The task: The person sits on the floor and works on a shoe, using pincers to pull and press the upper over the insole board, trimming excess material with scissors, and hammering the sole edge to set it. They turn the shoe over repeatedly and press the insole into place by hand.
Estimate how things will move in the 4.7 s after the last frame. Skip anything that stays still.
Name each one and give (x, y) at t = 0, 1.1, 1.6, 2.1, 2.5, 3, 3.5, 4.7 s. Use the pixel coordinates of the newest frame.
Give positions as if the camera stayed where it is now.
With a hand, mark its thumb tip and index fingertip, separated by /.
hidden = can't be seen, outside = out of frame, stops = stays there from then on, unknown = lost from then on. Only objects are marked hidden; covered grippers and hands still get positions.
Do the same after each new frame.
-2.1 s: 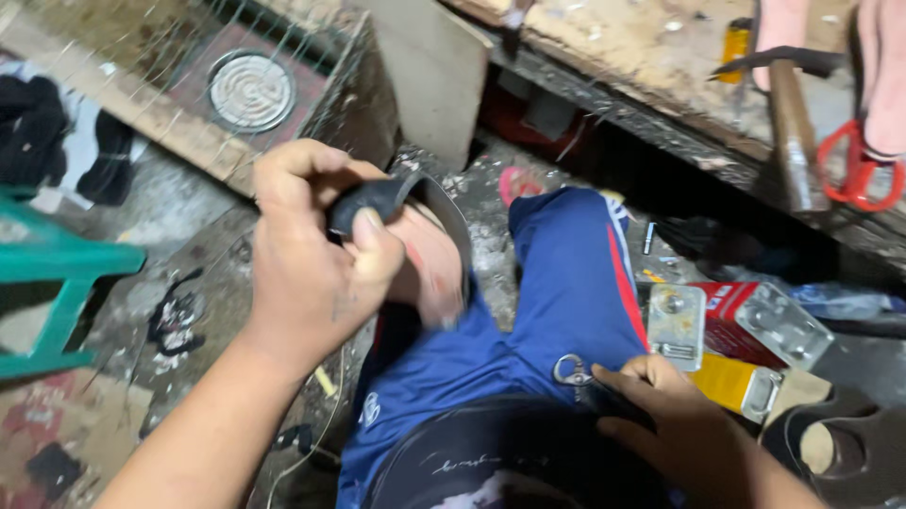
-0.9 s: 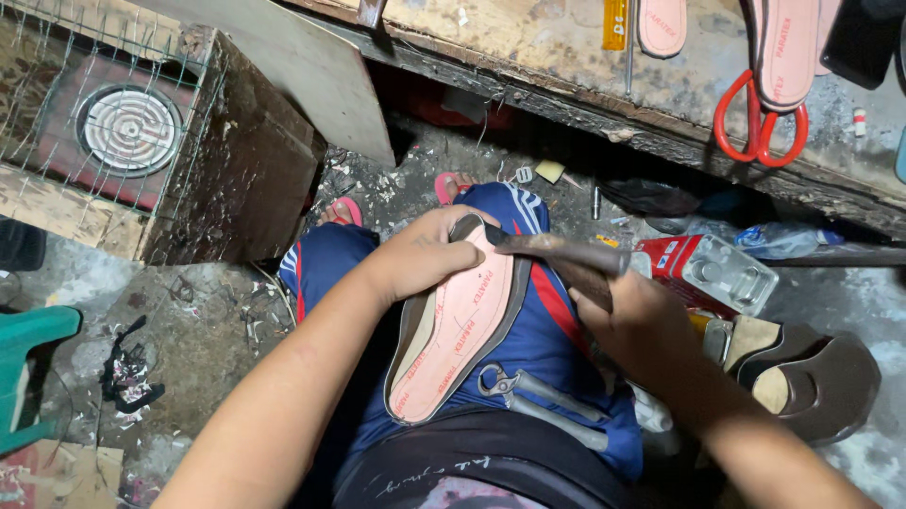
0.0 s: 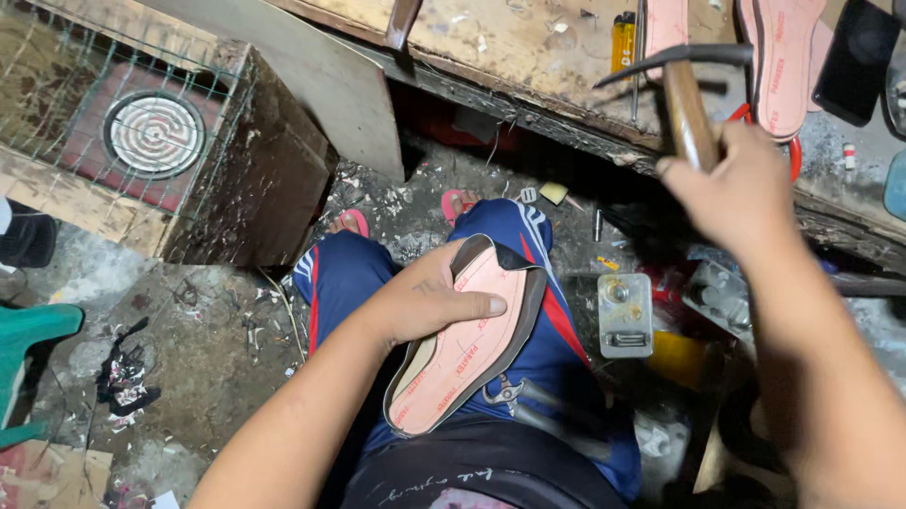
black shoe on a last with pink insole: (464, 336) (460, 302) (491, 343) (400, 288) (355, 288) (370, 303) (372, 303) (393, 277)
metal pincers with grey handles: (541, 410) (563, 384) (590, 397) (457, 302) (373, 321) (425, 339) (395, 319) (401, 339)
left hand: (499, 309)/(505, 280) (482, 348)/(479, 280) (504, 397)/(514, 331) (413, 304)/(394, 269) (316, 335)/(301, 289) (325, 362)/(340, 318) (324, 335)/(320, 299) (353, 314)/(351, 280)
right hand: (662, 169)/(699, 141) (567, 424)/(541, 374) (587, 432)/(553, 415) (440, 313)/(454, 290) (362, 346)/(355, 312) (416, 373)/(417, 359) (385, 343)/(394, 310) (408, 360)/(412, 339)

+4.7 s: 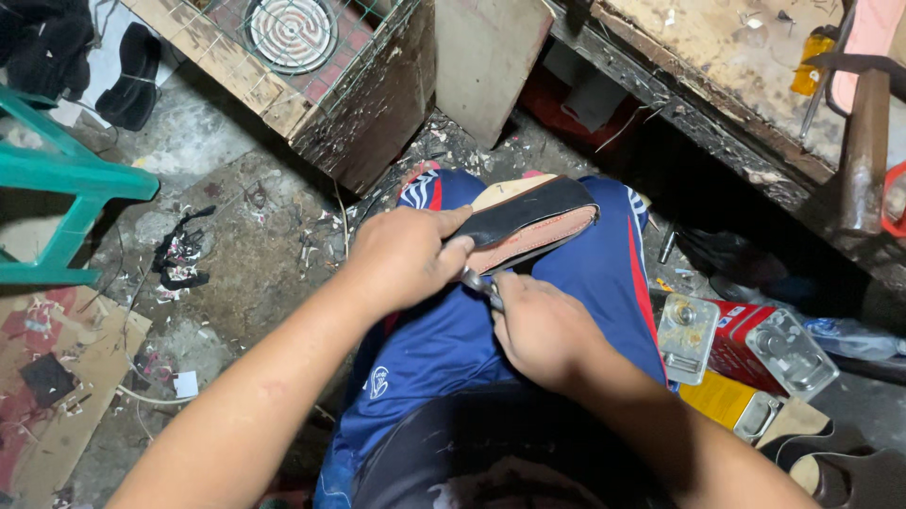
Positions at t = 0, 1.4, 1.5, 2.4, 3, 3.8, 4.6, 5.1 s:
black shoe on a last with pink insole: (510, 226) (568, 254) (568, 261) (578, 215) (567, 230) (584, 229) stops
metal pincers with grey handles: (490, 291) (652, 305) (654, 308) (616, 228) (630, 261) (622, 260) (620, 256) (641, 250)
left hand: (462, 249)/(464, 218) (617, 274)/(637, 215) (617, 285)/(642, 226) (596, 219)/(612, 164) (585, 253)/(623, 192) (579, 236)/(621, 181) (601, 232)/(622, 166) (590, 249)/(625, 188)
right hand: (496, 312)/(504, 293) (646, 325)/(659, 280) (648, 335)/(656, 286) (597, 230)/(627, 218) (618, 282)/(625, 257) (603, 264)/(617, 248) (606, 262)/(627, 261) (621, 267)/(627, 259)

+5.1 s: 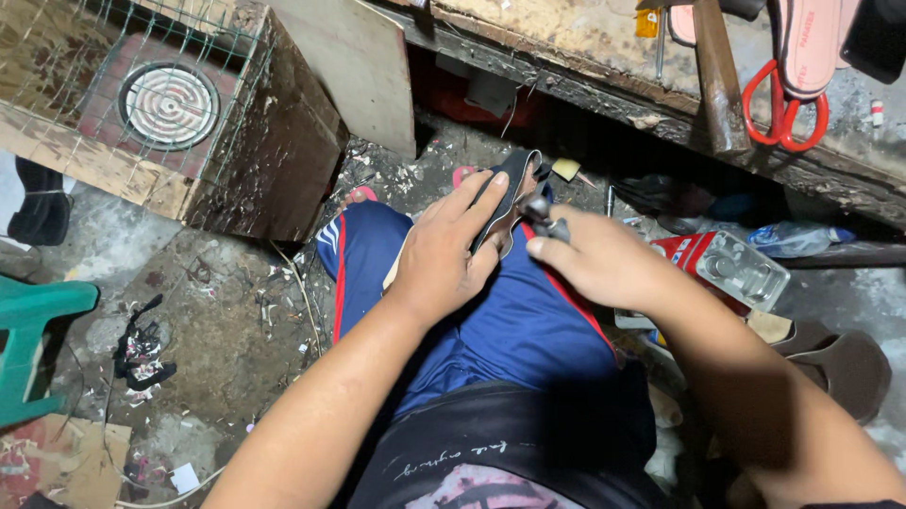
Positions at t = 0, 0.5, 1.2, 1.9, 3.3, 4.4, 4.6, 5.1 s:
black shoe on a last with pink insole: (478, 223) (472, 230) (481, 220) (467, 233) (475, 235) (435, 224) (468, 244) (417, 233)
metal pincers with grey handles: (549, 223) (552, 230) (542, 221) (531, 251) (531, 255) (550, 353) (545, 352) (528, 349)
left hand: (495, 239)/(503, 175) (498, 254)/(509, 186) (490, 229)/(499, 169) (490, 252)/(502, 200) (490, 223)/(496, 195) (422, 184)/(423, 167) (438, 204)/(467, 174) (394, 237)/(435, 225)
right hand: (534, 246)/(542, 234) (537, 245)/(558, 227) (523, 225)/(547, 212) (530, 275)/(532, 235) (532, 277)/(535, 246) (548, 332)/(556, 291) (549, 287)/(509, 286) (513, 341)/(502, 318)

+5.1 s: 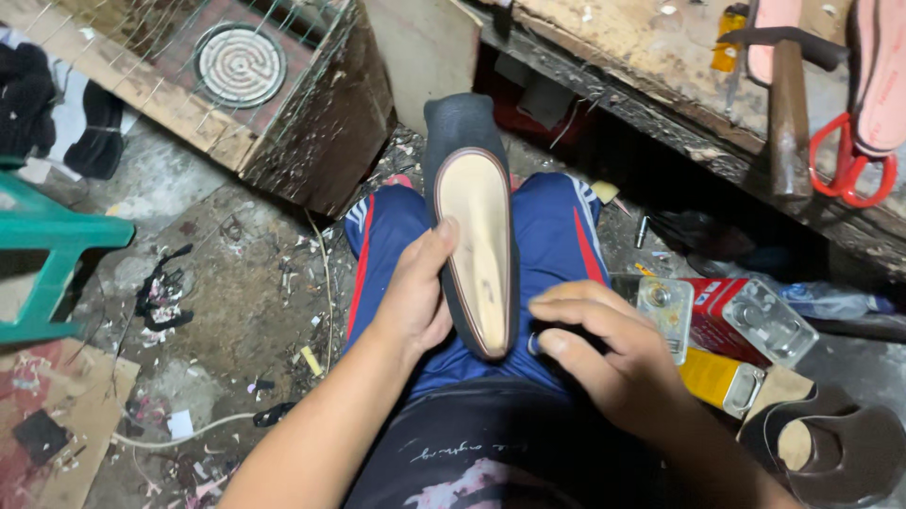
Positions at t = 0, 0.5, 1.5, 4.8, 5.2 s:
black shoe on a last with pink insole: (471, 223) (442, 220) (449, 221) (189, 247) (384, 196)
metal pincers with grey handles: (566, 353) (591, 385) hidden hidden (629, 354)
left hand: (450, 222)/(488, 219) (409, 197)/(457, 196) (439, 252)/(461, 219) (166, 243)/(189, 239) (378, 253)/(343, 218)
right hand: (552, 344)/(544, 319) (604, 406)/(602, 378) (502, 386)/(534, 257) (556, 316)/(557, 301) (602, 356)/(600, 340)

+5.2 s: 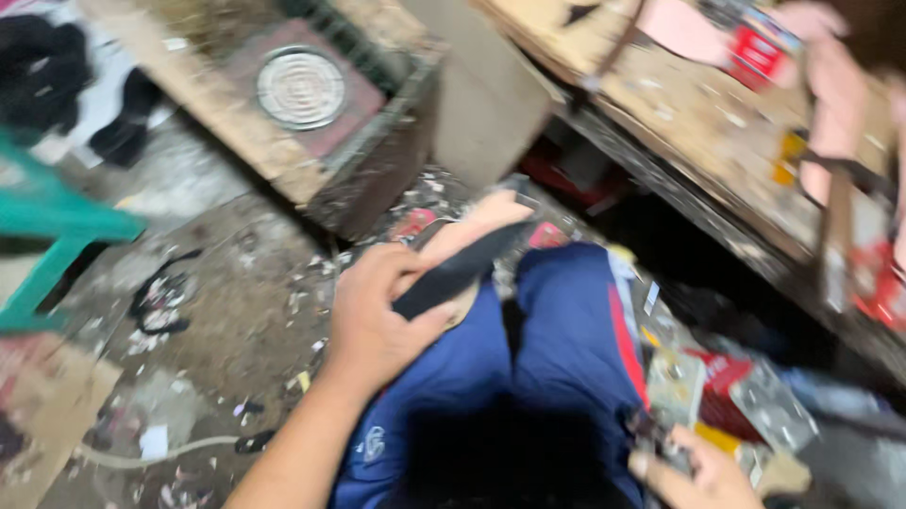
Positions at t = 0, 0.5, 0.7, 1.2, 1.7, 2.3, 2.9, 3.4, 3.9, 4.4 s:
black shoe on a last with pink insole: (456, 262) (578, 344) (567, 333) (586, 320) (586, 334) (581, 344) (605, 312) (580, 325) (467, 259) (444, 277)
metal pincers with grey handles: (658, 441) (705, 361) (692, 360) (741, 327) (681, 377) (717, 386) (673, 338) (647, 407) (628, 452) (628, 452)
left hand: (440, 316)/(413, 279) (582, 381)/(580, 361) (585, 367)/(599, 301) (615, 348)/(632, 294) (615, 362)/(683, 305) (626, 368)/(689, 325) (638, 320)/(672, 266) (630, 337)/(671, 285) (467, 244)/(444, 166) (422, 309)/(415, 211)
right hand: (635, 442)/(631, 422) (649, 365)/(662, 348) (638, 357)/(651, 345) (675, 328)/(695, 313) (660, 391)/(635, 371) (684, 401)/(678, 387) (641, 316)/(633, 307) (620, 427)/(623, 393) (802, 340)/(816, 323) (853, 279)/outside

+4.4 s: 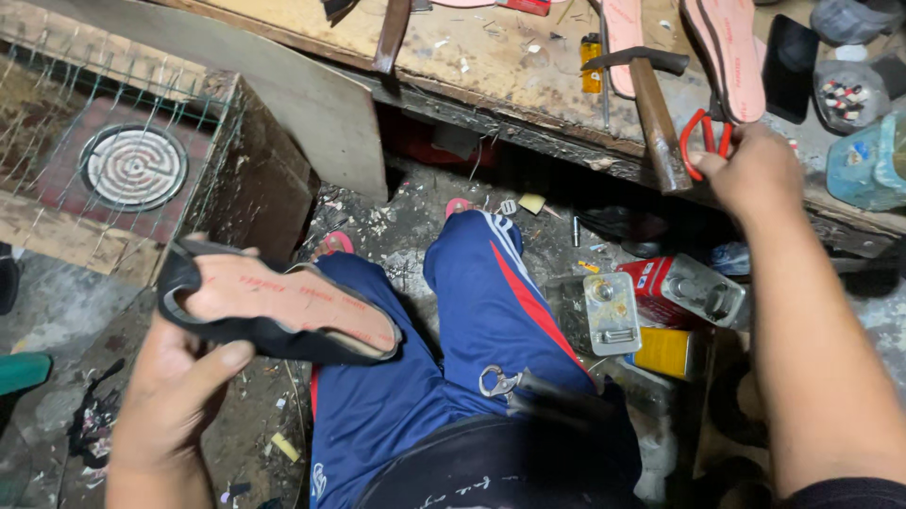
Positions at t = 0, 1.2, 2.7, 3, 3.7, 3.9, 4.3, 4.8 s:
black shoe on a last with pink insole: (276, 304) (412, 365) (391, 335) (394, 333) (354, 305) (360, 306) (365, 315) (388, 334)
red-handled scissors: (711, 130) (478, 330) (473, 333) (479, 334) (490, 352) (496, 353) (523, 375) (590, 415)
left hand: (252, 346)/(225, 253) (391, 312)/(377, 251) (406, 318)/(358, 246) (416, 324)/(355, 243) (404, 327)/(310, 254) (410, 330)/(313, 263) (404, 331)/(329, 277) (439, 352)/(391, 322)
right hand: (687, 150)/(728, 131) (482, 365)/(471, 339) (468, 378)/(481, 340) (469, 383)/(489, 345) (490, 411)/(498, 364) (497, 413)/(501, 366) (529, 422)/(533, 379) (605, 473)/(605, 436)

